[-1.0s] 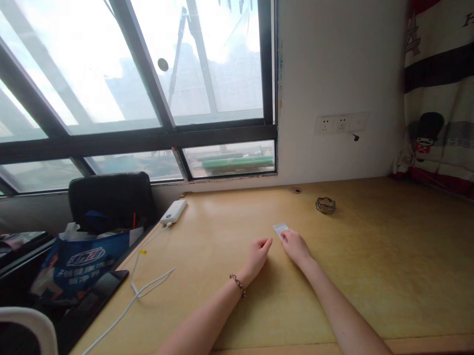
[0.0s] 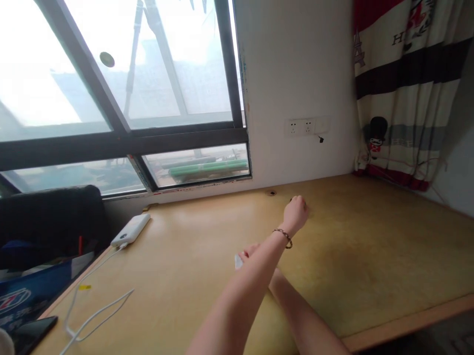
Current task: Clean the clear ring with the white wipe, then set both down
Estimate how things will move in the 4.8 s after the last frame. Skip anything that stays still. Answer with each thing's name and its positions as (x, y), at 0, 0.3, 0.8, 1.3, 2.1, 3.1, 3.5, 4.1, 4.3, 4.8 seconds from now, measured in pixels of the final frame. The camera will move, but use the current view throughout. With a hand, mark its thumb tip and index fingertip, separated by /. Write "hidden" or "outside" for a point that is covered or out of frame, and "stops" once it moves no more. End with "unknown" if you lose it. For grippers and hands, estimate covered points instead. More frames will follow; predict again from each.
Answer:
clear faceted glass ring (ashtray): (297, 205) (298, 204) (297, 206) (270, 204) (182, 234) stops
white wipe: (241, 260) (244, 259) (244, 259) (244, 259) (244, 259) (244, 259) (244, 259) (238, 258) (222, 264) (169, 274)
left hand: (307, 207)/(305, 204) (300, 218)/(299, 204) (300, 214)/(299, 209) (275, 212)/(270, 208) (185, 240)/(183, 236) (188, 240)/(187, 236) (210, 245)/(217, 239) (246, 286)/(250, 266) (227, 288)/(233, 269) (166, 301)/(179, 279)
right hand: (242, 255)/(245, 260) (243, 253)/(248, 257) (242, 251)/(248, 256) (245, 252)/(246, 256) (243, 252)/(249, 258) (240, 256)/(248, 261) (257, 232)/(256, 244) (260, 232)/(261, 244) (260, 232)/(261, 244) (258, 236)/(260, 248)

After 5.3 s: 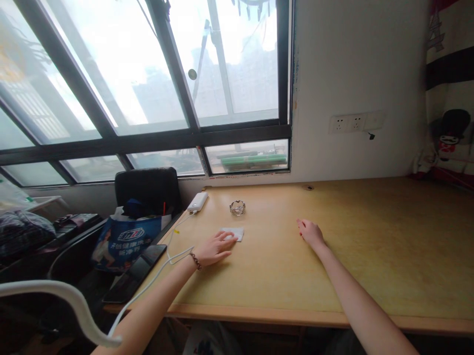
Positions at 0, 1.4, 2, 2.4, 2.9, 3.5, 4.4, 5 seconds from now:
white wipe: (232, 235) (230, 232) (230, 232) (230, 232) (230, 232) (230, 232) (230, 232) (260, 221)
right hand: (298, 220)/(301, 231) (277, 228)/(278, 235) (278, 228)/(280, 240) (278, 230)/(280, 241) (277, 230)/(281, 244) (277, 231)/(283, 248) (281, 228)/(284, 241) (282, 227)/(284, 239)

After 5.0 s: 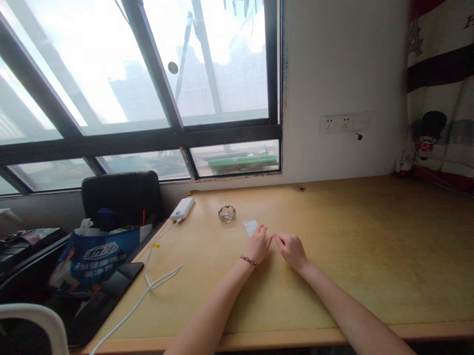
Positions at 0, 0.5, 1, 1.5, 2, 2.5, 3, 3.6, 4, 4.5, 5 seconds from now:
clear faceted glass ring (ashtray): (227, 214) (227, 214) (227, 214) (227, 214) (227, 214) (227, 214) (227, 213) (275, 223) (273, 227) (266, 226) (259, 225)
white wipe: (252, 229) (275, 234) (275, 229) (278, 229) (278, 227) (283, 230) (276, 235) (280, 233) (282, 234) (275, 230) (265, 225)
left hand: (271, 237)/(270, 229) (272, 240)/(272, 244) (276, 233)/(280, 235) (273, 232)/(276, 234) (269, 229)/(270, 229) (251, 221)/(252, 220) (229, 219)/(230, 215) (274, 237)/(280, 233) (281, 238)/(272, 222) (276, 236)/(264, 221) (269, 230)/(257, 227)
right hand: (276, 235)/(279, 248) (281, 234)/(281, 237) (279, 229)/(280, 228) (283, 228)/(281, 227) (289, 221)/(281, 221) (288, 228)/(290, 226) (284, 229)/(283, 227) (283, 225)/(279, 218) (283, 223)/(277, 223) (282, 227)/(275, 225) (273, 237)/(266, 226)

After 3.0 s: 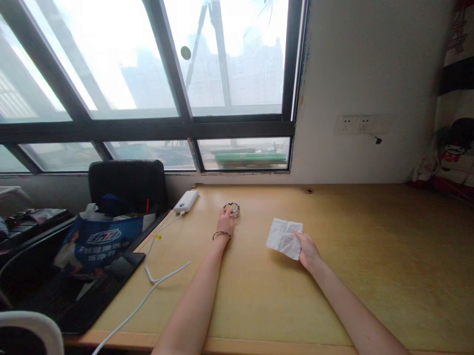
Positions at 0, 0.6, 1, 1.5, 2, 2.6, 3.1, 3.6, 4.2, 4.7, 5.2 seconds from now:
clear faceted glass ring (ashtray): (232, 210) (284, 225) (282, 230) (274, 228) (267, 226) (282, 234) (275, 228) (283, 236) (277, 231) (279, 241) (288, 234)
white wipe: (284, 239) (290, 238) (292, 239) (286, 235) (275, 229) (289, 237) (284, 248) (291, 243) (285, 243) (286, 246) (298, 252)
left hand: (234, 216)/(235, 212) (281, 240)/(288, 237) (289, 243)/(280, 224) (284, 240)/(271, 222) (276, 232)/(263, 227) (290, 249)/(276, 224) (284, 241)/(269, 220) (290, 252)/(282, 225) (278, 231)/(279, 228) (268, 226)/(283, 238) (292, 247)/(290, 238)
right hand: (292, 232)/(291, 230) (292, 228)/(288, 220) (292, 227)/(285, 225) (293, 231)/(283, 228) (282, 241)/(275, 228) (296, 225)/(287, 226) (285, 234)/(282, 233) (292, 231)/(289, 231) (286, 233)/(281, 227) (287, 234)/(282, 230) (297, 232)/(293, 240)

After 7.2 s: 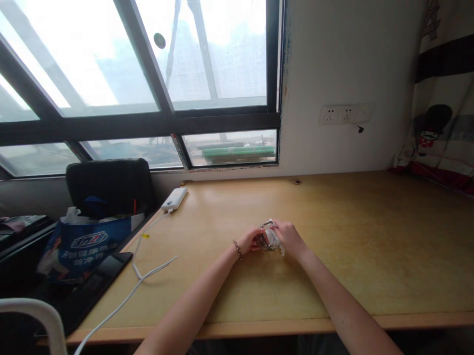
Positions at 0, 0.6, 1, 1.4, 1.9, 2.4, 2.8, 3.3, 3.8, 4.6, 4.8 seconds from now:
white wipe: (274, 238) (273, 234) (278, 233) (278, 227) (277, 228) (279, 228) (270, 224) (280, 234) (275, 219) stops
left hand: (264, 229)/(267, 243) (267, 233)/(272, 243) (271, 233)/(274, 228) (270, 232)/(275, 224) (272, 234)/(272, 231) (271, 230)/(268, 225) (268, 227)/(269, 227) (272, 231)/(267, 225) (272, 234)/(270, 231) (272, 233)/(273, 227) (273, 234)/(274, 235)
right hand: (273, 226)/(271, 229) (271, 226)/(267, 228) (276, 221)/(275, 226) (280, 219)/(280, 223) (277, 226)/(278, 230) (280, 223)/(279, 229) (276, 228)/(277, 229) (279, 224)/(276, 231) (280, 223)/(281, 226) stops

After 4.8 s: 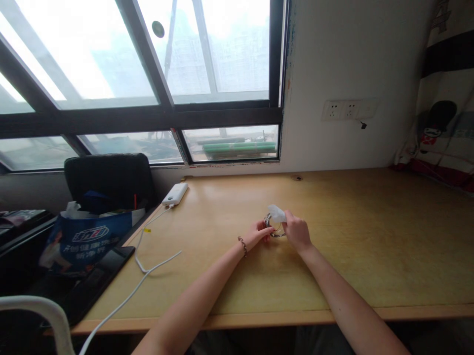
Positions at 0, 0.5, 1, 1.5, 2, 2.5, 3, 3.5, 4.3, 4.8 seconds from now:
clear faceted glass ring (ashtray): (276, 225) (272, 220) (271, 223) (265, 216) (266, 216) (267, 221) (265, 212) (274, 208) (273, 213) (276, 219)
white wipe: (277, 214) (278, 228) (282, 219) (272, 223) (276, 218) (272, 222) (267, 221) (273, 220) (268, 223) (267, 220)
left hand: (275, 229)/(275, 230) (273, 229)/(273, 223) (268, 224)/(271, 229) (264, 218)/(266, 222) (263, 216)/(266, 222) (262, 216)/(265, 226) (269, 222)/(267, 217) (263, 216)/(265, 208) (273, 228)/(275, 222) (263, 215)/(270, 220)
right hand: (285, 219)/(285, 220) (274, 221)/(270, 228) (281, 215)/(281, 223) (281, 225)/(271, 222) (268, 223)/(268, 226) (271, 222)/(267, 231) (274, 216)/(264, 222) (285, 212)/(284, 213) (286, 208)/(276, 216) (285, 210)/(278, 214)

